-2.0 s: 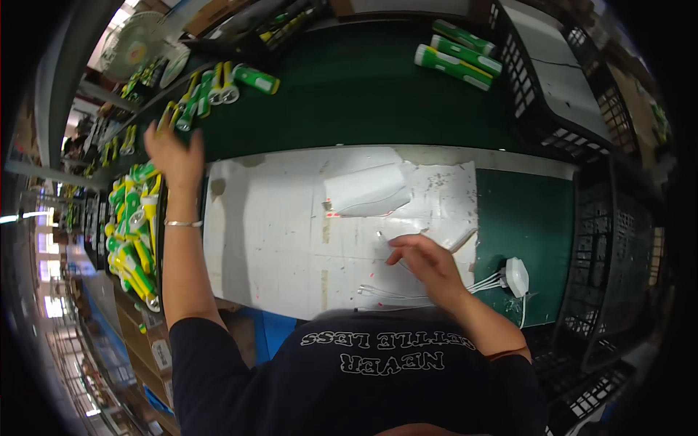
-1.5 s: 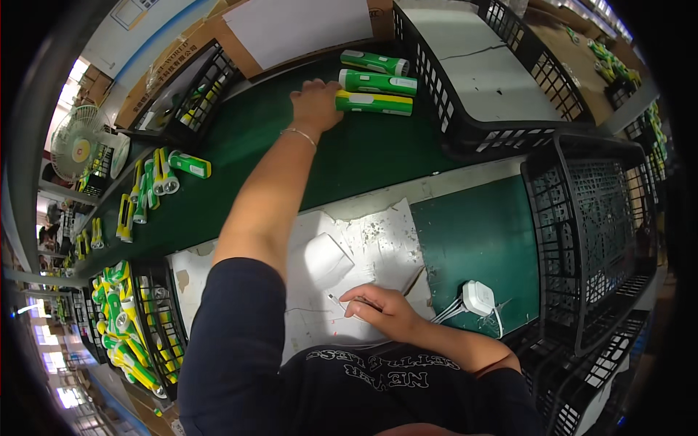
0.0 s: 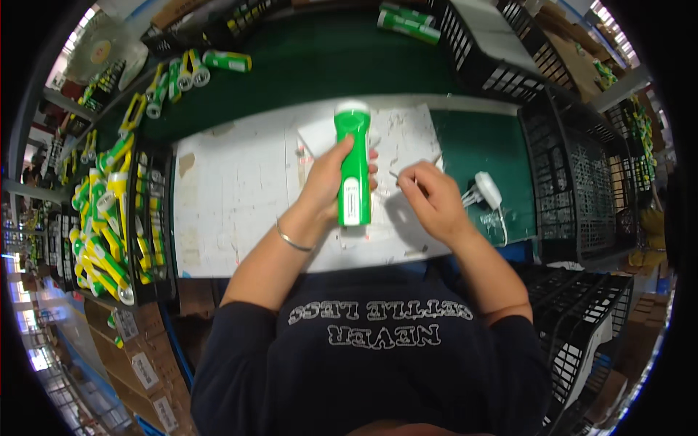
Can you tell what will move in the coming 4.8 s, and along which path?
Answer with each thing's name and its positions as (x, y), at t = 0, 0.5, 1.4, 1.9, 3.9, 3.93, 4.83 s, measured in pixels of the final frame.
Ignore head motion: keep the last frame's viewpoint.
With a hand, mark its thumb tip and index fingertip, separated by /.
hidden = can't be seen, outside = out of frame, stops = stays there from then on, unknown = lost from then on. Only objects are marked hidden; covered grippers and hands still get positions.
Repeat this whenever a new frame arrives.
green and yellow flashlight: (352, 166) (334, 164) (343, 184) (323, 182) hidden hidden hidden
green and yellow flashlight: (227, 61) (227, 61) (227, 61) (227, 61) (242, 61) (244, 62) (351, 142)
white charging cable: (401, 179) (382, 198) (382, 198) (366, 174) (364, 192) (364, 191) (400, 186)
left hand: (348, 137)/(365, 147) (318, 129)/(348, 138) (302, 220)/(302, 196) (334, 206)/(327, 183) (268, 57)/(249, 59) (266, 63)/(245, 61) (338, 118)/(360, 128)
right hand: (405, 185)/(403, 185) (368, 270)/(380, 263) (399, 193)/(387, 141) (360, 178)/(366, 170) (374, 199)/(374, 192) (375, 198)/(375, 192) (408, 181)/(403, 179)

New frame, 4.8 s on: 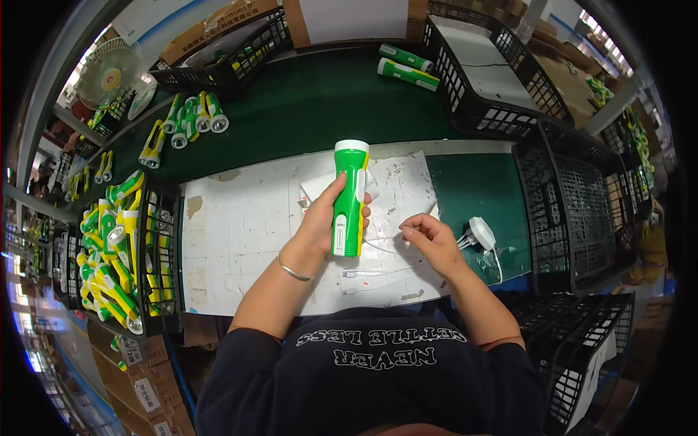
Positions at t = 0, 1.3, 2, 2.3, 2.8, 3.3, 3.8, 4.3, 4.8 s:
green and yellow flashlight: (350, 198) (350, 220) (344, 244) (328, 228) (346, 220) (325, 198) (87, 223) hidden hidden
green and yellow flashlight: (216, 112) (216, 112) (216, 112) (216, 112) (216, 112) (216, 112) (216, 112) (216, 112) (232, 102)
white charging cable: (397, 237) hidden (388, 255) (359, 231) (367, 223) (367, 224) (380, 236) (369, 234) (364, 237)
left hand: (337, 174)/(359, 182) (356, 209)/(355, 200) (308, 277)/(309, 252) (330, 271)/(321, 237) (346, 257)/(330, 225) (325, 234)/(303, 203) (91, 227)/(83, 240) (194, 134)/(183, 115) (235, 101)/(213, 91)
right hand: (404, 232)/(400, 229) (358, 239)/(386, 243) (385, 254)/(377, 209) (361, 237)/(367, 212) (361, 230)/(366, 230) (366, 229)/(372, 231) (391, 216)/(389, 217) (378, 235)/(379, 231) (373, 241)/(373, 237)

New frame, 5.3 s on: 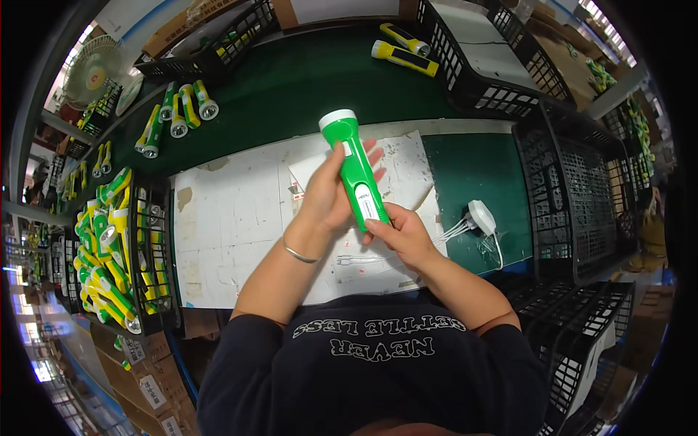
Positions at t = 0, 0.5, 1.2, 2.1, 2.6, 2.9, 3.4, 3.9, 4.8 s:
green and yellow flashlight: (356, 172) (351, 201) (339, 203) (350, 218) (333, 216) (329, 212) (349, 197) (348, 202) (84, 225)
white charging cable: (368, 229) (379, 236) (371, 239) (371, 239) (365, 222) (359, 212) (371, 207) (365, 207) (372, 214)
left hand: (331, 142)/(357, 139) (342, 171)/(363, 180) (321, 172)/(347, 176) (313, 244)/(318, 216) (323, 263)/(318, 220) (330, 260)/(319, 212) (335, 240)/(329, 194) (334, 240)/(330, 196) (87, 219)/(73, 225)
right hand: (365, 229)/(357, 224) (389, 231)/(387, 236) (356, 279)/(377, 275) (387, 236)/(376, 189) (361, 224)/(364, 196) (360, 215)/(365, 210) (374, 212)/(377, 218) (368, 213)/(374, 219) (392, 208)/(386, 199)

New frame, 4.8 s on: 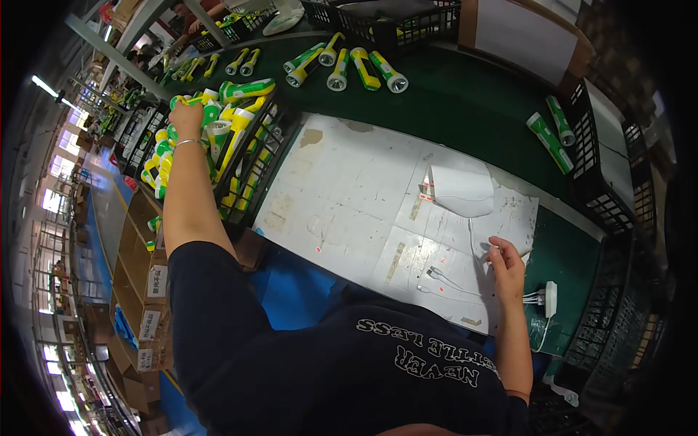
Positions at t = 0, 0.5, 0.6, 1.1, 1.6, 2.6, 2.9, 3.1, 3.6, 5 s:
green and yellow flashlight: (387, 71) (393, 73) (393, 71) (436, 72) (465, 211) (463, 263) (461, 272) (459, 273) (462, 263) (468, 243)
white charging cable: (474, 245) (473, 243) (471, 245) (471, 249) (477, 257) (491, 280) stops
left hand: (196, 103)/(178, 100) (383, 87)/(385, 64) (400, 93)/(397, 71) (422, 76)/(415, 50) (471, 178)/(481, 193) (478, 201)/(492, 209) (493, 231)/(498, 227) (492, 233)/(493, 232) (473, 234)/(479, 241) (462, 260)/(466, 228)
right hand: (491, 249)/(488, 239) (481, 259)/(484, 249) (479, 259)/(482, 250) (476, 262)/(480, 252) (492, 258)/(493, 250) (437, 303)/(427, 299) (421, 305)/(416, 302) (418, 305)/(416, 312) (440, 289)/(430, 293) (481, 259)/(497, 218)

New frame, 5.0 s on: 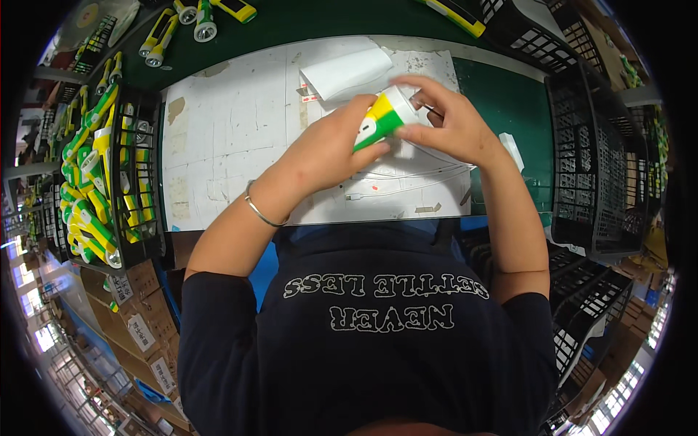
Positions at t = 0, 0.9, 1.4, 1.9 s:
green and yellow flashlight: (376, 123) (343, 122) (371, 98) (219, 71)
white charging cable: (428, 155) (385, 112) (394, 115) (422, 127)
left hand: (379, 145)/(370, 109) (357, 140)/(336, 105) (368, 134)/(354, 88) (242, 86)/(198, 65)
right hand: (402, 135)/(402, 82) (388, 116)/(392, 119) (396, 121)/(398, 130) (417, 123)/(415, 127)

